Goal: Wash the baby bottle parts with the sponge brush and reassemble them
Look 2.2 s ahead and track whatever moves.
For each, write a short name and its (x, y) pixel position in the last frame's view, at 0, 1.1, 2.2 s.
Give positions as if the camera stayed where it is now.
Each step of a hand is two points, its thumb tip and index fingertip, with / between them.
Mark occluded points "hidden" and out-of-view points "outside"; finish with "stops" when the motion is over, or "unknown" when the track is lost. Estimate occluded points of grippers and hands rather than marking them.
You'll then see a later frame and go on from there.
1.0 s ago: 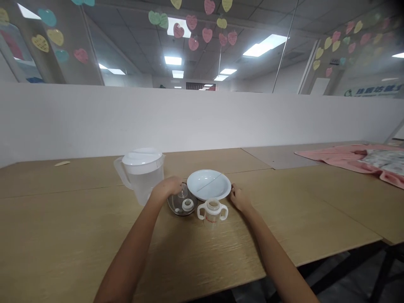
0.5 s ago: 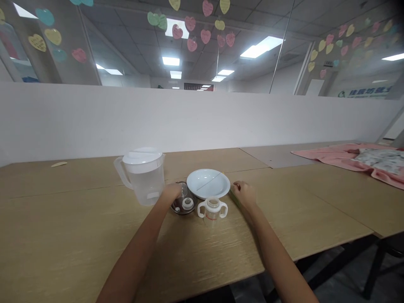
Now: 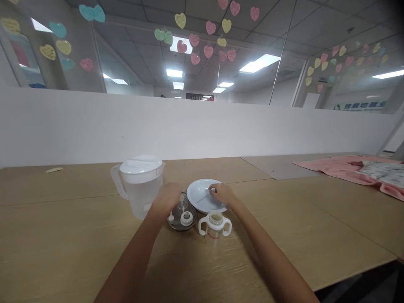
thin wire straw brush: (206, 194) (228, 137) (236, 150)
clear weighted straw with disc: (171, 213) (207, 182) (207, 179)
left hand: (177, 198)/(180, 201) (210, 183)/(210, 185) (209, 177)/(213, 181)
right hand: (212, 191)/(210, 192) (219, 152)/(219, 149) (219, 161)/(223, 161)

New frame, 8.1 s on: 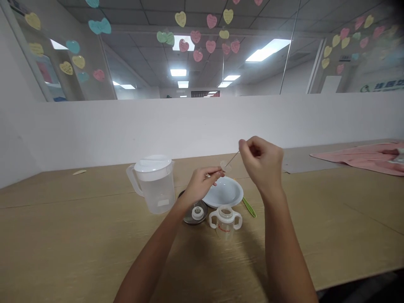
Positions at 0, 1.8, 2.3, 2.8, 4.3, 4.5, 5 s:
thin wire straw brush: (232, 159) hidden (231, 184) (230, 186) (236, 185) (235, 187) (230, 188)
clear weighted straw with disc: (222, 170) (223, 180) (215, 177) (216, 185) (229, 185) (231, 192) (226, 212)
left hand: (223, 172)/(227, 177) (222, 180)/(227, 187) (216, 176)/(219, 181) (213, 187)/(213, 191) (233, 184)/(233, 187) (232, 192)/(232, 197) (218, 201)/(221, 203)

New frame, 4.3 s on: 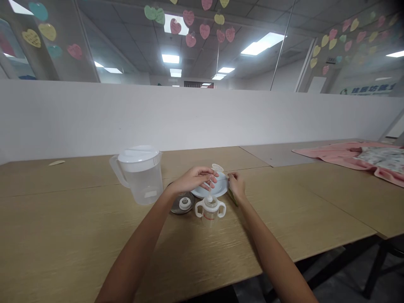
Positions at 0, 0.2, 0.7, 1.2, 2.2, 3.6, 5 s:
thin wire straw brush: (222, 178) (221, 179) (217, 181) (212, 181) hidden (206, 183) (206, 183)
clear weighted straw with disc: (215, 178) (216, 183) (211, 202) (211, 202) (211, 202) (212, 204) hidden
white collar with nipple: (185, 203) (185, 203) (185, 203) (183, 203) (224, 180) (233, 192) (211, 202)
left hand: (218, 176)/(218, 179) (217, 184)/(217, 188) (203, 193)/(206, 194) (183, 200)/(184, 198) (218, 178)/(218, 184) (219, 214)/(220, 198) (216, 217)/(206, 195)
right hand: (230, 175)/(227, 176) (230, 175)/(227, 176) (230, 175)/(227, 176) (231, 173)/(228, 175) (225, 181)/(217, 175) (233, 192)/(232, 187) (216, 198)/(212, 188)

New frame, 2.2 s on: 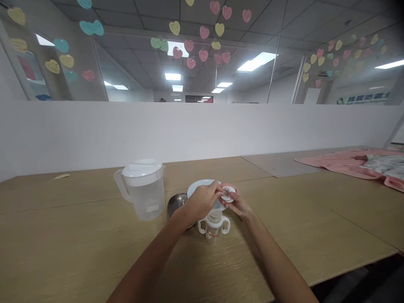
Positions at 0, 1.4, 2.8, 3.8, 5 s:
white collar with nipple: (228, 194) (237, 206) (215, 217) stops
left hand: (221, 192)/(222, 197) (224, 230)/(224, 212) (221, 233)/(210, 208) (220, 230)/(212, 209) (223, 230)/(215, 211)
right hand: (229, 194)/(220, 188) (237, 205)/(236, 201) (220, 212)/(215, 202) (217, 211)/(218, 201) (226, 213)/(222, 215)

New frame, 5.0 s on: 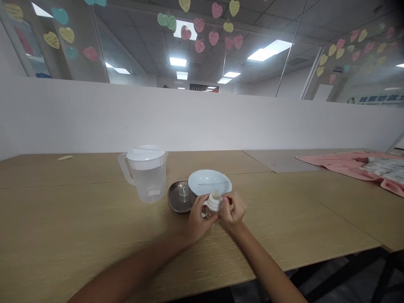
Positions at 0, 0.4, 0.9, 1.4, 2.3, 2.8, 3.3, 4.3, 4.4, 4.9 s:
left hand: (220, 215)/(213, 197) (219, 214)/(212, 199) (219, 215)/(210, 193) (218, 215)/(209, 194) (217, 214)/(211, 197) (217, 214)/(211, 201) (217, 215)/(207, 197) (196, 198)/(196, 193) (189, 188)/(187, 190) (183, 182)/(179, 187)
right hand: (225, 199)/(220, 201) (220, 207)/(215, 208) (223, 201)/(221, 191) (215, 200)/(213, 187) (206, 199)/(209, 195) (207, 200)/(210, 196) (211, 204)/(209, 195) (210, 199)/(212, 193) stops

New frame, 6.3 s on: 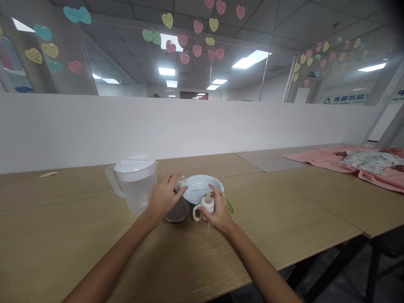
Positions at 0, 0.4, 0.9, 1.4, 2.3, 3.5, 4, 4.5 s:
clear bottle cap: (181, 184) (211, 200) stops
left hand: (185, 188)/(181, 179) (212, 208)/(211, 188) (211, 216)/(204, 193) (210, 219)/(201, 196) (211, 219)/(201, 195) (213, 221)/(203, 198) stops
right hand: (200, 207)/(209, 185) (206, 206)/(211, 191) (205, 204)/(211, 192) (204, 204)/(208, 191) (204, 203)/(208, 189) (205, 202)/(212, 188) (204, 203)/(211, 188) (214, 200)/(212, 189)

